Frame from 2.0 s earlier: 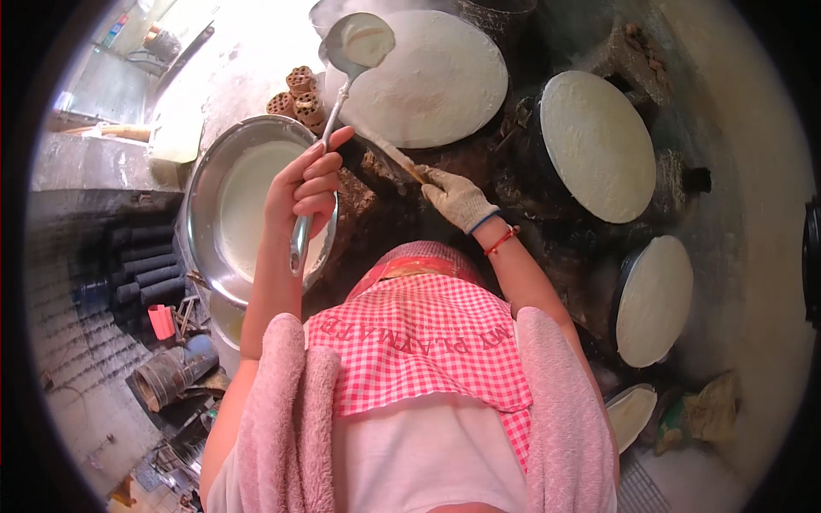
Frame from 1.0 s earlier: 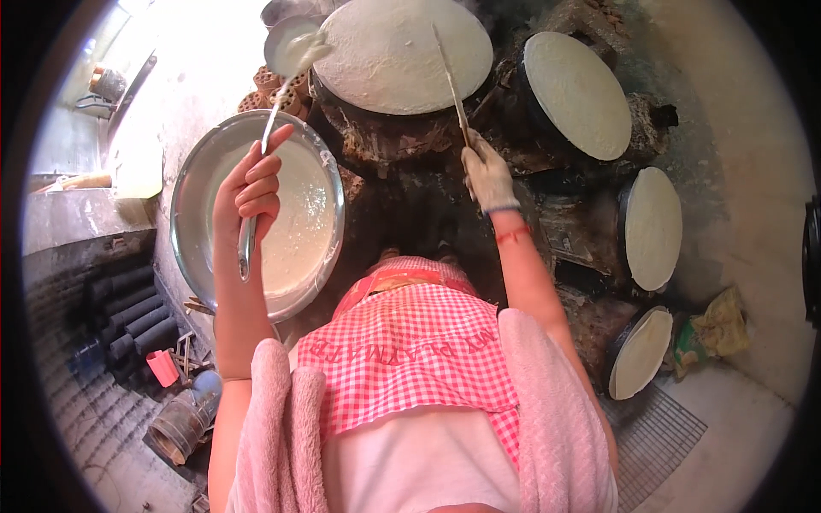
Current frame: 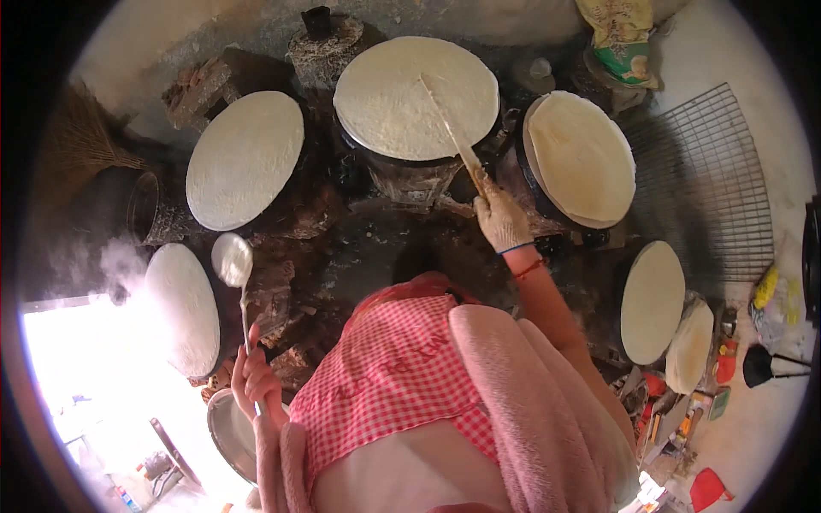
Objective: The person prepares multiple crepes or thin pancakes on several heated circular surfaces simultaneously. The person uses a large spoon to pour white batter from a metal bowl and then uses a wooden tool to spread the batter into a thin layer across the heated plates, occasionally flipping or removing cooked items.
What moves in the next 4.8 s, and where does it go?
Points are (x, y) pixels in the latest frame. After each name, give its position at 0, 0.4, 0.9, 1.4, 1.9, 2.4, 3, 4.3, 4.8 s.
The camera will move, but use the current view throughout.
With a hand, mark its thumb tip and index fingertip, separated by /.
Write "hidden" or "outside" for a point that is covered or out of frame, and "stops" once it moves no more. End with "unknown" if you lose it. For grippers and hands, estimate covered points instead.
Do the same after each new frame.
metal ladle: (244, 308) (300, 201) (345, 173) (583, 154) (572, 154) (557, 130) (455, 140) (377, 150) (453, 188)
long wooden spreader: (454, 133) (436, 80) (550, 211) (607, 205) (593, 200) (609, 189) (572, 176) (635, 150) (658, 150)
large thin crepe: (580, 158) (580, 158) (580, 158) (580, 158) (580, 158) (580, 158) (580, 158) (580, 158) (558, 157)
left hand: (239, 350)/(254, 326) (276, 241)/(306, 219) (314, 200)/(346, 195) (581, 169)/(576, 174) (570, 161)/(578, 166) (542, 134)/(555, 146) (430, 150)/(457, 155) (348, 188)/(382, 173) (428, 226)/(460, 211)
right hand: (478, 198)/(484, 177) (455, 122)/(450, 107) (539, 279)/(544, 267) (606, 256)/(608, 243) (603, 252)/(601, 238) (602, 251)/(605, 237) (572, 229)/(578, 212) (597, 171)/(592, 166) (635, 176)/(636, 177)

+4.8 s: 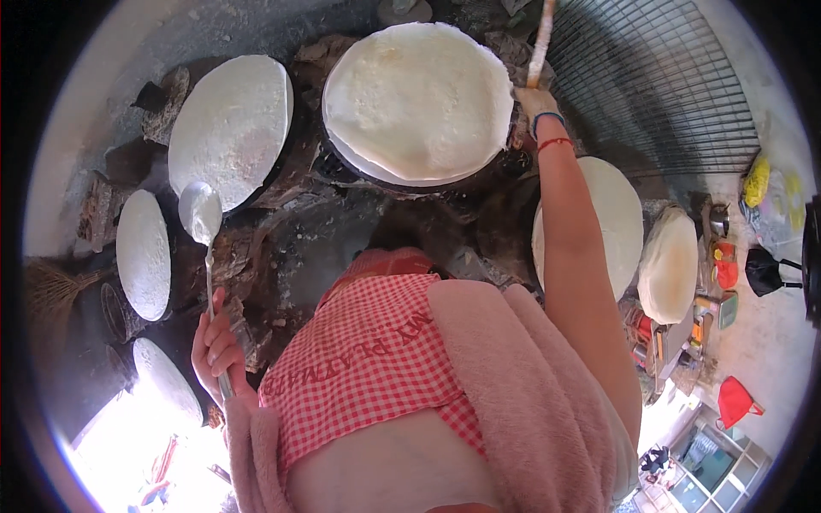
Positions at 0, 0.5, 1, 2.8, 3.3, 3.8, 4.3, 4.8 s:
metal ladle: (209, 269) (193, 297) (222, 283) (462, 358) (323, 474) (312, 501) (310, 447) (291, 506)
long wooden spreader: (541, 45) (564, 26) (700, 117) (592, 258) (502, 236) (285, 467) (291, 456) (277, 484)
large thin crepe: (418, 101) (431, 89) (547, 124) (672, 269) stops
left hand: (202, 316)/(221, 288) (196, 339)/(207, 313) (216, 320)/(234, 300) (434, 390)/(468, 363) (327, 482)/(327, 471) (326, 503)/(320, 494) (318, 449)/(324, 445) (291, 505)/(289, 501)
right hand: (514, 90)/(525, 89) (524, 80)/(533, 74) (645, 155)/(650, 160) (553, 317)/(552, 310) (487, 302)/(484, 297) (298, 465)/(292, 454) (294, 452)/(290, 445) (280, 466)/(274, 473)

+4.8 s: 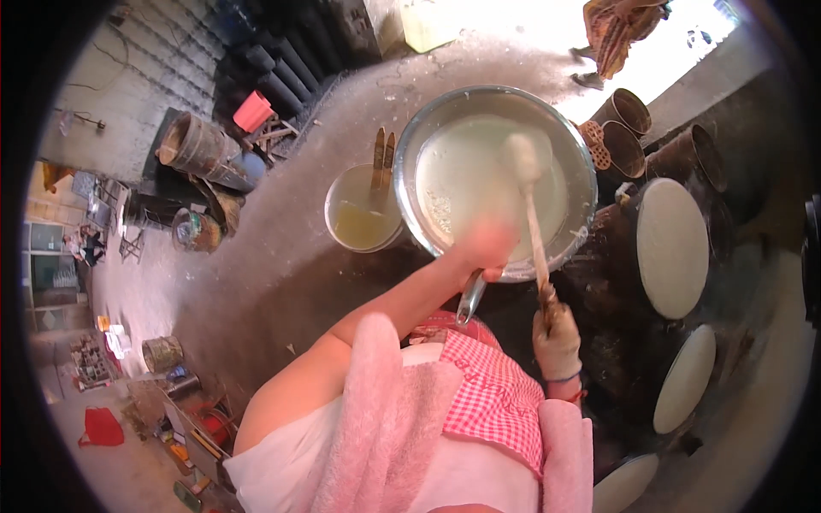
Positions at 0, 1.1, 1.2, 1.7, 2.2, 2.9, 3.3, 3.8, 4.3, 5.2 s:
metal ladle: (507, 212) (479, 178) (476, 194) (577, 425) outside outside outside outside outside outside
long wooden spreader: (535, 231) (631, 186) (614, 220) (536, 505) outside outside outside outside outside outside
left hand: (509, 222)/(515, 236) (470, 194)/(481, 205) (471, 209)/(475, 220) (570, 414)/(560, 426) outside outside outside outside outside outside
right hand: (544, 314)/(550, 289) (588, 291)/(613, 268) (573, 312)/(593, 292) (491, 503)/(499, 500) outside outside outside outside outside outside

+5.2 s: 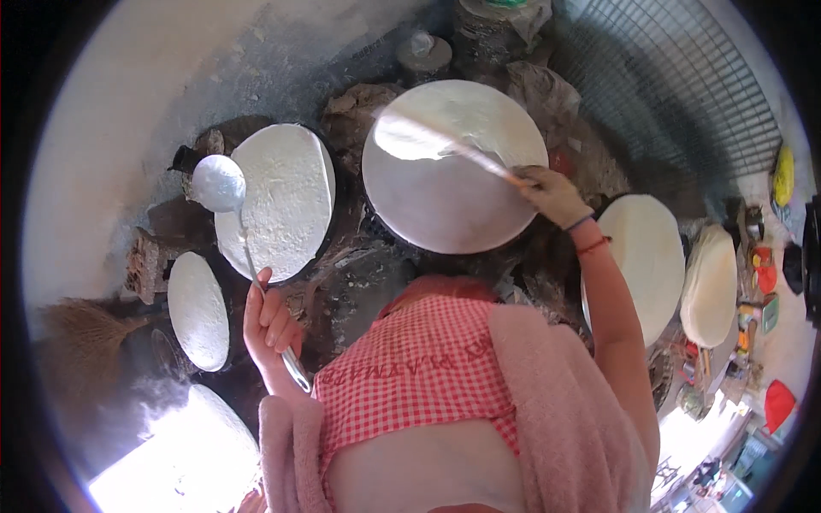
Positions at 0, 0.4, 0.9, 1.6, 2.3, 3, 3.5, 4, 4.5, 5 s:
metal ladle: (246, 250) (258, 218) (329, 194) (359, 275) (220, 289) (253, 304) (289, 308) (285, 294) (388, 273) (416, 281)
long wooden spreader: (455, 146) (444, 152) (486, 153) (523, 245) (494, 223) (525, 187) (523, 217) (474, 208) (470, 230) (457, 231)
left hand: (251, 291)/(267, 269) (254, 254)/(272, 236) (328, 252)/(320, 221) (340, 304)/(346, 275) (230, 314)/(238, 299) (272, 333)/(277, 311) (308, 339)/(314, 315) (302, 328)/(307, 307) (397, 290)/(408, 283) (408, 285)/(441, 269)
right hand: (520, 181)/(516, 172) (512, 180)/(512, 172) (519, 202)/(521, 192) (459, 292)/(465, 288) (493, 287)/(499, 277) (535, 240)/(538, 243) (517, 270)/(523, 250) (485, 263)/(489, 246) (511, 284)/(510, 261) (494, 284)/(485, 275)

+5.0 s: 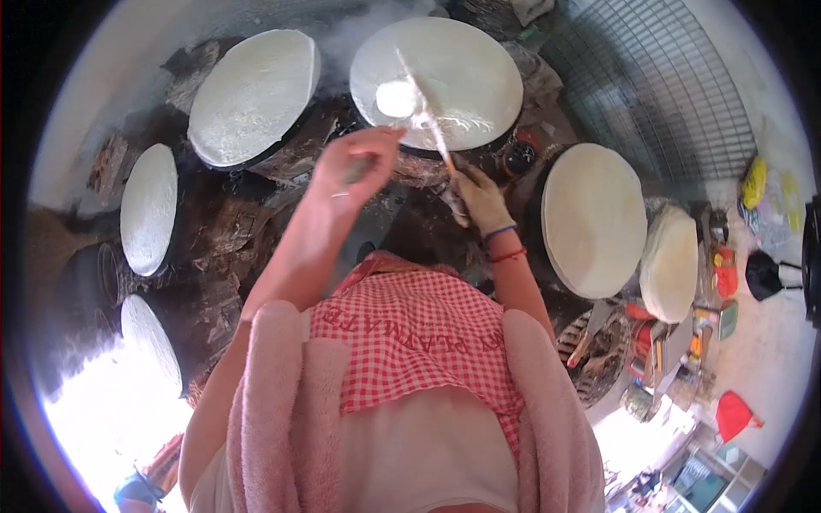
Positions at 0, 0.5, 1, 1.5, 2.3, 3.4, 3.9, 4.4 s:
metal ladle: (382, 128) (257, 52) (277, 185) (395, 228) (382, 191) (569, 209) (651, 249) (631, 255)
long wooden spreader: (428, 115) (445, 119) (568, 194) (544, 174) (541, 158) hidden (704, 322) (624, 286)
large thin crepe: (593, 219) (593, 219) (593, 219) (593, 219) (593, 219) (686, 269) (676, 269) (676, 271)
left hand: (374, 128)/(409, 125) (217, 93)/(265, 71) (251, 210)/(277, 199) (357, 272)/(380, 250) (353, 212)/(378, 206) (553, 244)/(557, 226) (648, 252)/(639, 257) (632, 260)/(626, 260)
right hand: (457, 173)/(448, 167) (461, 176)/(462, 156) (525, 265)/(543, 259) (560, 253)/(571, 232) (555, 233)/(565, 215) (718, 318)/(716, 322) (675, 325)/(672, 328) (593, 332)/(600, 327)

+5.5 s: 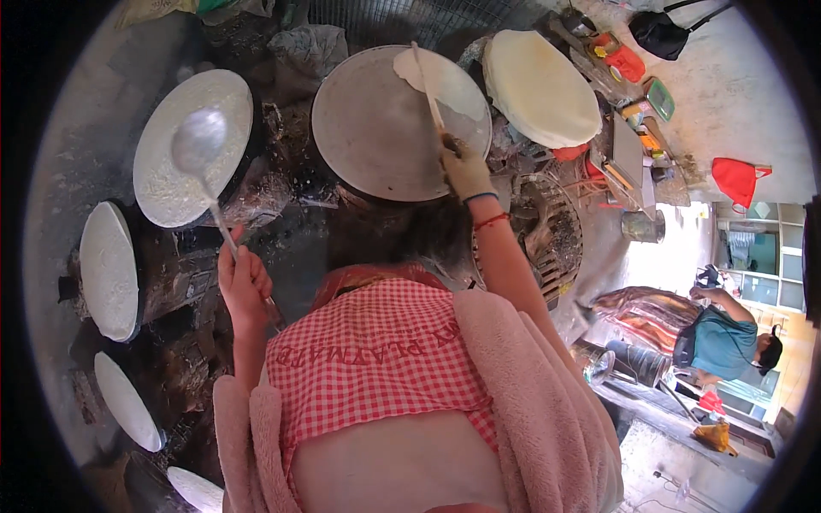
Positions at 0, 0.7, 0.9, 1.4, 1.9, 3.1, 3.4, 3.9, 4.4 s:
metal ladle: (218, 215) (195, 302) (173, 314) (200, 299) (194, 297) (302, 181) (370, 234) (197, 288) (200, 330)
long wooden spreader: (430, 96) (407, 94) (463, 100) (463, 80) (393, 86) (387, 135) (446, 205) (333, 152) (447, 170)
left hand: (240, 248)/(240, 228) (238, 319)/(231, 298) (214, 324)/(206, 301) (240, 314)/(232, 291) (229, 314)/(224, 290) (304, 236)/(292, 205) (360, 278)/(363, 246) (222, 319)/(225, 301) (222, 350)/(225, 335)
right hand: (444, 153)/(445, 153) (432, 134)/(428, 128) (483, 137)/(476, 127) (481, 118)/(478, 104) (443, 107)/(434, 97) (455, 155)/(452, 144) (469, 263)/(470, 244) (342, 209)/(334, 217) (445, 231)/(445, 230)

